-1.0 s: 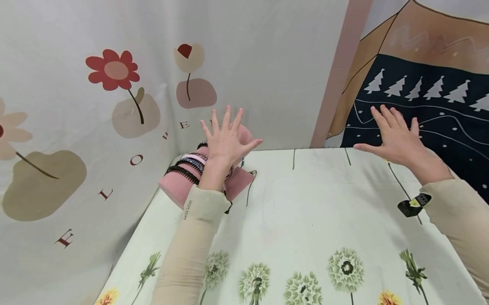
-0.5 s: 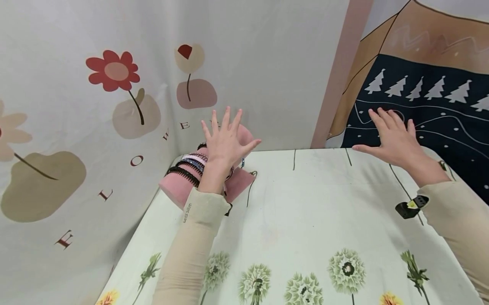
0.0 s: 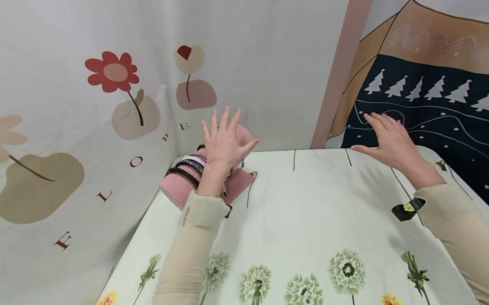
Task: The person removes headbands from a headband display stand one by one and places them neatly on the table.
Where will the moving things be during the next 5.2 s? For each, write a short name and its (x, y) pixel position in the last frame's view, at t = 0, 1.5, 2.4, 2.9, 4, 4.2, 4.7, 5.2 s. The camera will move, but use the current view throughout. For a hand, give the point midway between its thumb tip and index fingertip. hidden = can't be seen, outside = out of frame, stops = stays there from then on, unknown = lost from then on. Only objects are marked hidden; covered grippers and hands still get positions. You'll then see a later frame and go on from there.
left hand: (242, 124) (223, 132) (201, 148) (190, 160) (173, 178) (171, 180) (169, 182) (168, 184)
right hand: (354, 129) (335, 143) (324, 151) (315, 154) (300, 159) (298, 160) (292, 163) (287, 164)

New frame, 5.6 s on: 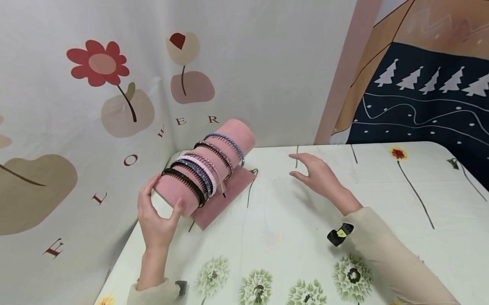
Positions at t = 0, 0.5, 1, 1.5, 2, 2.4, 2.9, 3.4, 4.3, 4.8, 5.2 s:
thin blue beaded headband: (230, 140) (230, 140) (230, 140) (230, 140) (230, 140) (230, 139) (231, 138) (234, 135) (238, 123) (244, 116) (250, 112)
right hand: (284, 165) (271, 167) (258, 168) (251, 168) (243, 166) (237, 165) (237, 163) (241, 156) (248, 145) (255, 137) (261, 133)

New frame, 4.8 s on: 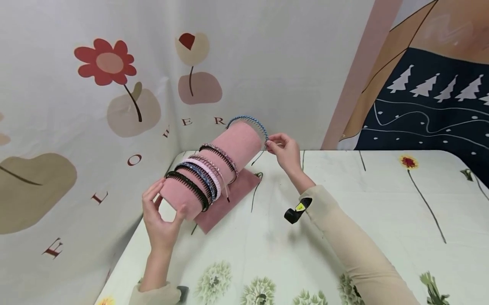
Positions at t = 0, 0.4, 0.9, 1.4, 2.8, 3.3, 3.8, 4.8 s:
thin blue beaded headband: (251, 119) (257, 115) (258, 113) (262, 109) (279, 119) (284, 124) (286, 127) (289, 133)
right hand: (261, 140) (268, 137) (270, 134) (273, 133) (292, 141) (296, 145) (299, 147) (303, 152)

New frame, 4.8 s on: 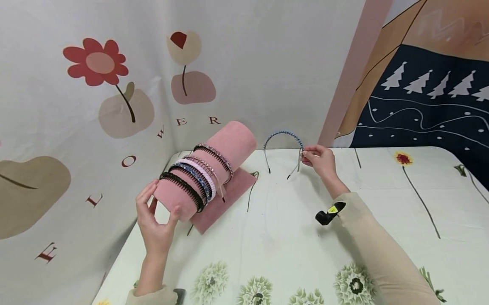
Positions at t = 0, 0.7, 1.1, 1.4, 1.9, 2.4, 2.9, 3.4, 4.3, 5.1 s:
thin blue beaded headband: (284, 132) (287, 134) (289, 137) (289, 138) (291, 140) (295, 148) stops
right hand: (298, 151) (301, 152) (302, 153) (303, 154) (305, 155) (309, 155) (308, 157) (310, 158) (303, 156) (277, 160)

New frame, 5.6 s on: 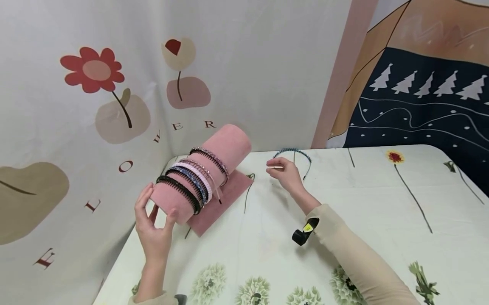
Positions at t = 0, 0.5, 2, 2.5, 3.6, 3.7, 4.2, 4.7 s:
black toothed headband with pink beads: (213, 155) (213, 155) (213, 154) (214, 151) (235, 129) (236, 129) (240, 124) (243, 122)
right hand: (261, 166) (253, 170) (221, 178) (224, 174) (240, 154) (240, 153) (245, 148) (250, 143)

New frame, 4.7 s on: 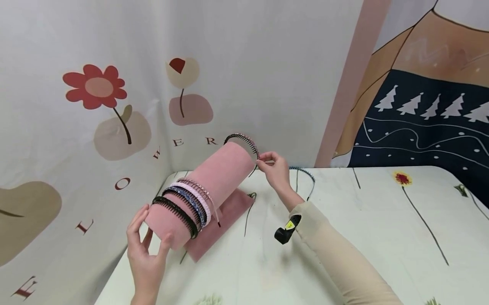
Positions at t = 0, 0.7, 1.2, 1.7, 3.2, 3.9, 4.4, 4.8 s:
black toothed headband with pink beads: (245, 138) (261, 128) (283, 133) (298, 137) (328, 153) (336, 160) (334, 163) (335, 165)
right hand: (252, 160) (267, 155) (291, 159) (312, 164) (342, 173) (350, 179) stops

